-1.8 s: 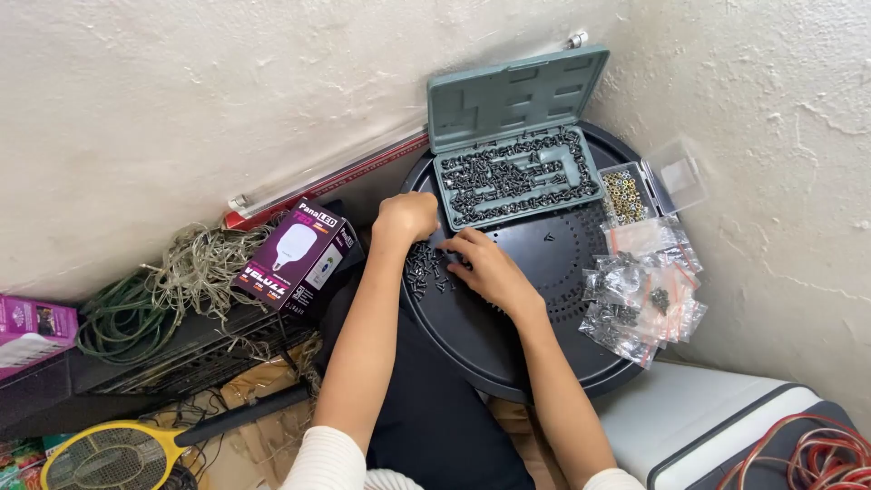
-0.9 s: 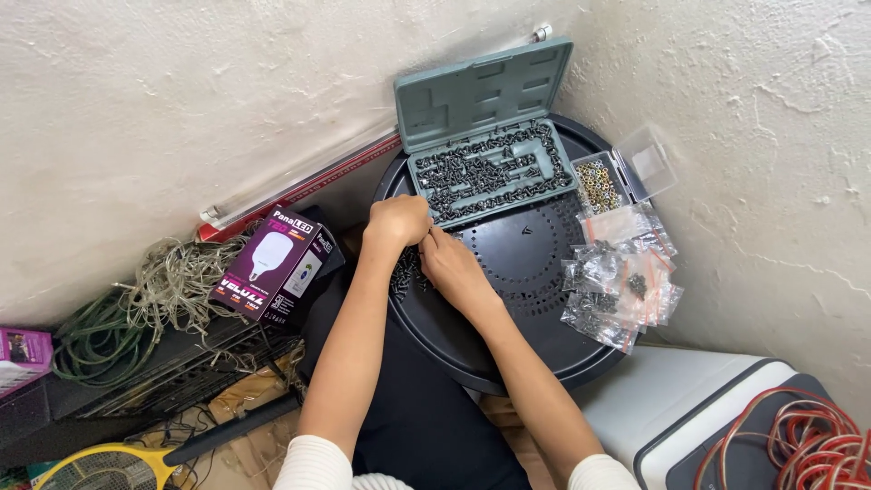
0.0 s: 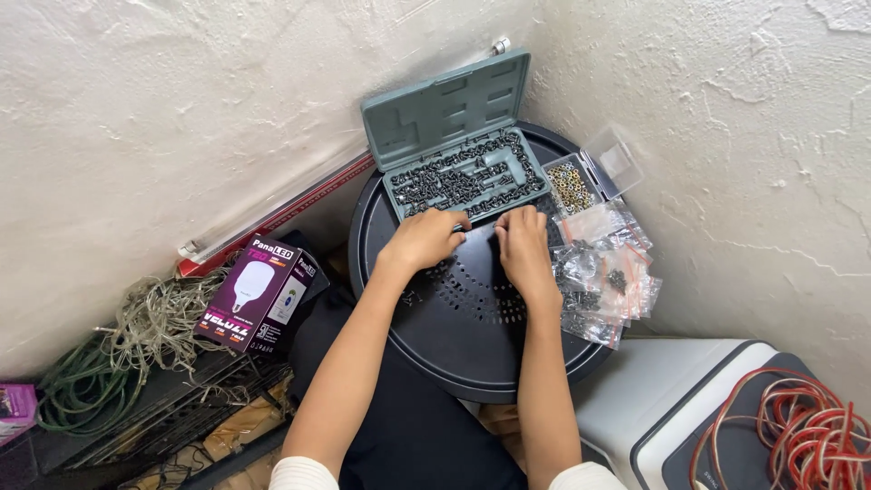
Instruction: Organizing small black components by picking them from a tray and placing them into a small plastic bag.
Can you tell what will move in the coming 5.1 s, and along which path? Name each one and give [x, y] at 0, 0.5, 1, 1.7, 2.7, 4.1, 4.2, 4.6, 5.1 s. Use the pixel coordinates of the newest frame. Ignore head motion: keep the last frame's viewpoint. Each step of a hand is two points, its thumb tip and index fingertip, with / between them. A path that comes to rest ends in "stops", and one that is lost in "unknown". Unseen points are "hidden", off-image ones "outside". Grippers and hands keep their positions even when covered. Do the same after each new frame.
left hand: [461, 234]/[469, 230] [479, 246]/[478, 233] [481, 253]/[482, 229] [498, 256]/[502, 231] [497, 254]/[505, 237] [412, 250]/[408, 259] [411, 251]/[409, 260] [455, 252]/[449, 260] [464, 252]/[459, 244]
right hand: [496, 231]/[502, 230] [497, 240]/[502, 236] [515, 249]/[509, 231] [511, 244]/[509, 233] [513, 242]/[510, 235] [412, 301]/[416, 297] [418, 296]/[421, 293] [475, 247]/[476, 243] [494, 233]/[493, 232]

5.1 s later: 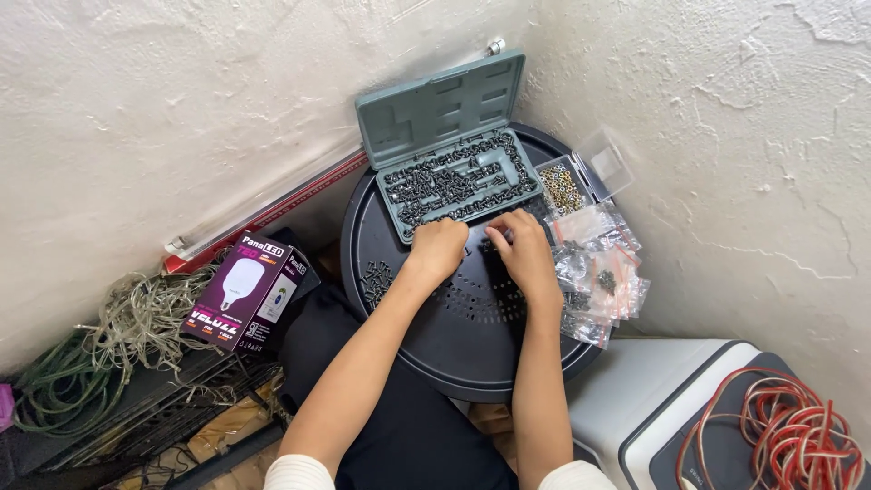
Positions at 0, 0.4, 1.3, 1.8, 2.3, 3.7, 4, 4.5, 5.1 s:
left hand: [458, 250]/[453, 242] [468, 254]/[465, 231] [470, 248]/[475, 235] [397, 235]/[384, 245] [403, 236]/[385, 249] [405, 228]/[392, 240] [405, 227]/[390, 239] [427, 224]/[422, 227] [465, 253]/[466, 231]
right hand: [488, 231]/[488, 230] [502, 242]/[494, 236] [494, 242]/[495, 226] [416, 299]/[411, 273] [398, 301]/[403, 291] [408, 302]/[404, 295] [414, 298]/[408, 294] [450, 252]/[446, 245] [501, 238]/[498, 231]

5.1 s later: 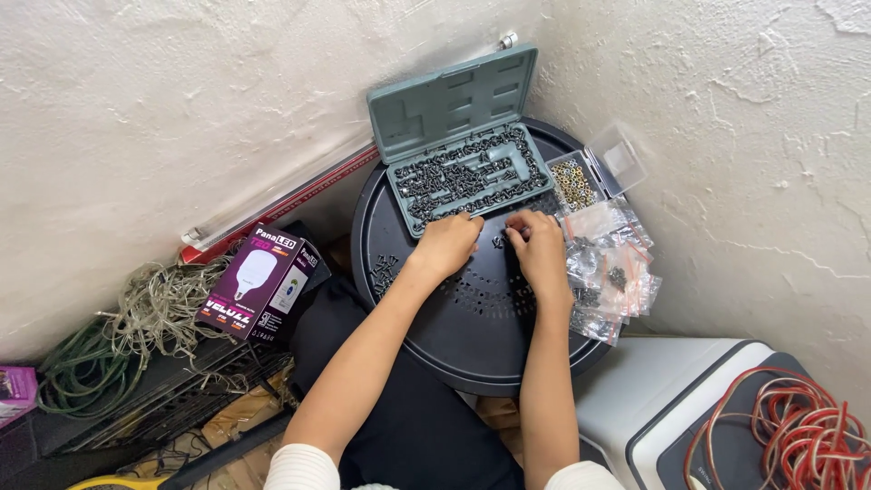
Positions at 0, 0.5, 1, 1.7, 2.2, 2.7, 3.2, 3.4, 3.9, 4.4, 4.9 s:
left hand: [472, 249]/[474, 227] [467, 244]/[466, 234] [453, 237]/[447, 242] [414, 233]/[404, 233] [421, 228]/[412, 233] [455, 236]/[448, 240] [477, 243]/[474, 227] [501, 244]/[500, 231] [517, 246]/[520, 238] stops
right hand: [509, 234]/[506, 226] [487, 235]/[484, 229] [482, 233]/[481, 226] [403, 277]/[402, 273] [413, 269]/[415, 266] [469, 242]/[472, 240] [547, 216]/[550, 214] [562, 231]/[574, 223] [553, 241]/[566, 232] [557, 238]/[571, 224] [570, 224]/[579, 222]

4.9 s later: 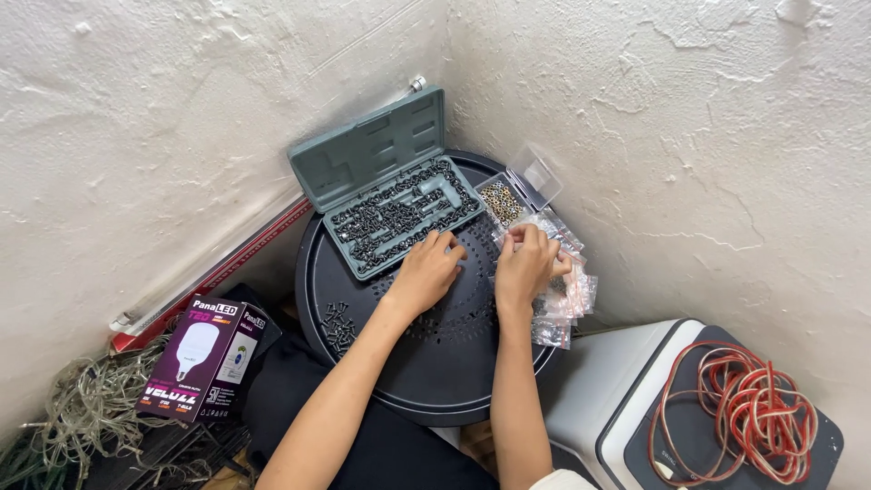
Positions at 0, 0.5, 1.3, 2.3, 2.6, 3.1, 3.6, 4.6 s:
small clear plastic zip bag: [506, 235] [445, 233] [423, 244] [429, 243] [429, 245] [421, 245] [413, 249] [415, 250]
left hand: [457, 266]/[458, 260] [441, 239]/[437, 237] [428, 236]/[417, 243] [432, 236]/[418, 249] [431, 236]/[417, 249] [427, 248]/[409, 248] [419, 243]/[414, 248] [411, 244]/[407, 247]
right hand: [506, 241]/[513, 237] [450, 230]/[451, 230] [423, 243]/[426, 233] [423, 251]/[435, 231] [422, 245]/[440, 231] [424, 246]/[447, 249] [415, 248]/[440, 255] [425, 249]/[416, 248]

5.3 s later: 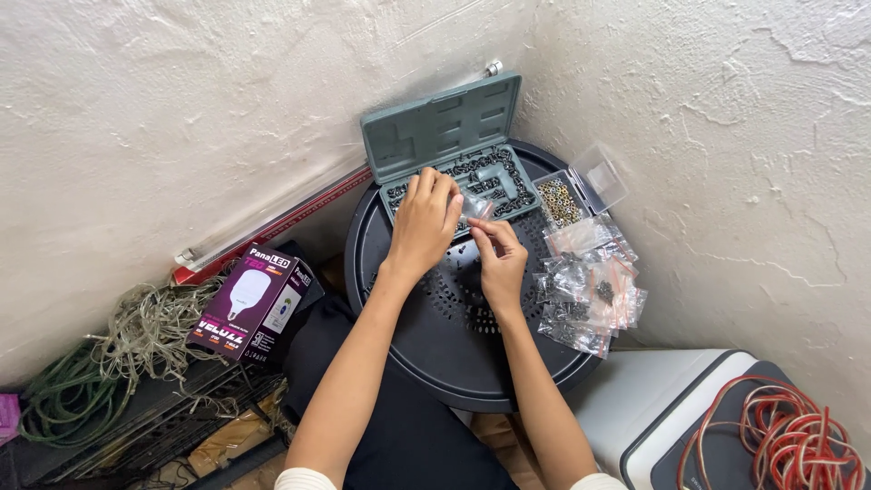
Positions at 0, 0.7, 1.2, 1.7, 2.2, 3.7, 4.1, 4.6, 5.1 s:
small clear plastic zip bag: [472, 206] [470, 202] [475, 203] [472, 216] [474, 222] [477, 222] [471, 207] [436, 194] [451, 208]
left hand: [459, 195]/[453, 201] [443, 175]/[438, 195] [480, 227]/[491, 191] [482, 237]/[485, 208] [484, 240]/[491, 209] [488, 238]/[492, 211] [488, 218]/[483, 195] [423, 167]/[459, 165] [444, 183]/[477, 183]
right hand: [473, 227]/[468, 219] [482, 225]/[482, 217] [486, 223]/[479, 215] [486, 223]/[479, 213] [492, 224]/[482, 213] [494, 226]/[481, 214] [498, 234]/[508, 209] [470, 252]/[465, 250] [464, 253]/[469, 252]

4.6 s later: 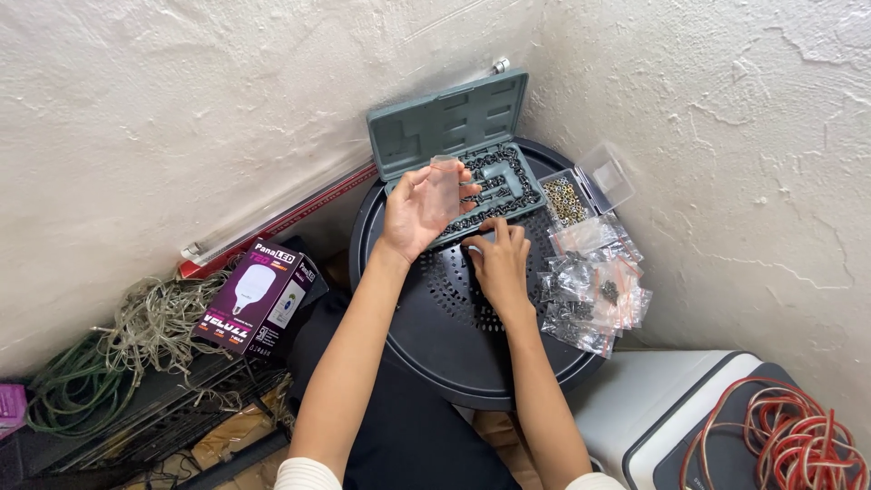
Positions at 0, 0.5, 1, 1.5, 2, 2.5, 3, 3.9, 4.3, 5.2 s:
small clear plastic zip bag: [440, 193] [455, 208] [479, 238] [471, 221] [437, 193] [445, 193] [457, 203] [475, 213] [461, 203] [461, 197]
small black screw: hidden hidden [524, 218] [501, 219] hidden hidden hidden hidden hidden hidden
left hand: [427, 166]/[463, 164] [447, 183]/[481, 183] [491, 227]/[508, 233] [470, 202]/[502, 203] [408, 180]/[449, 169] [421, 179]/[460, 171] [444, 186]/[480, 181] [464, 196]/[499, 197] [452, 187]/[483, 184] [441, 183]/[480, 177]
right hand: [472, 252]/[467, 250] [466, 253]/[472, 252] [523, 219]/[527, 218] [501, 224]/[502, 217] [463, 262]/[464, 253] [458, 266]/[459, 262] [480, 231]/[483, 230] [515, 196]/[510, 193] [505, 203]/[498, 203] [471, 220]/[473, 221]

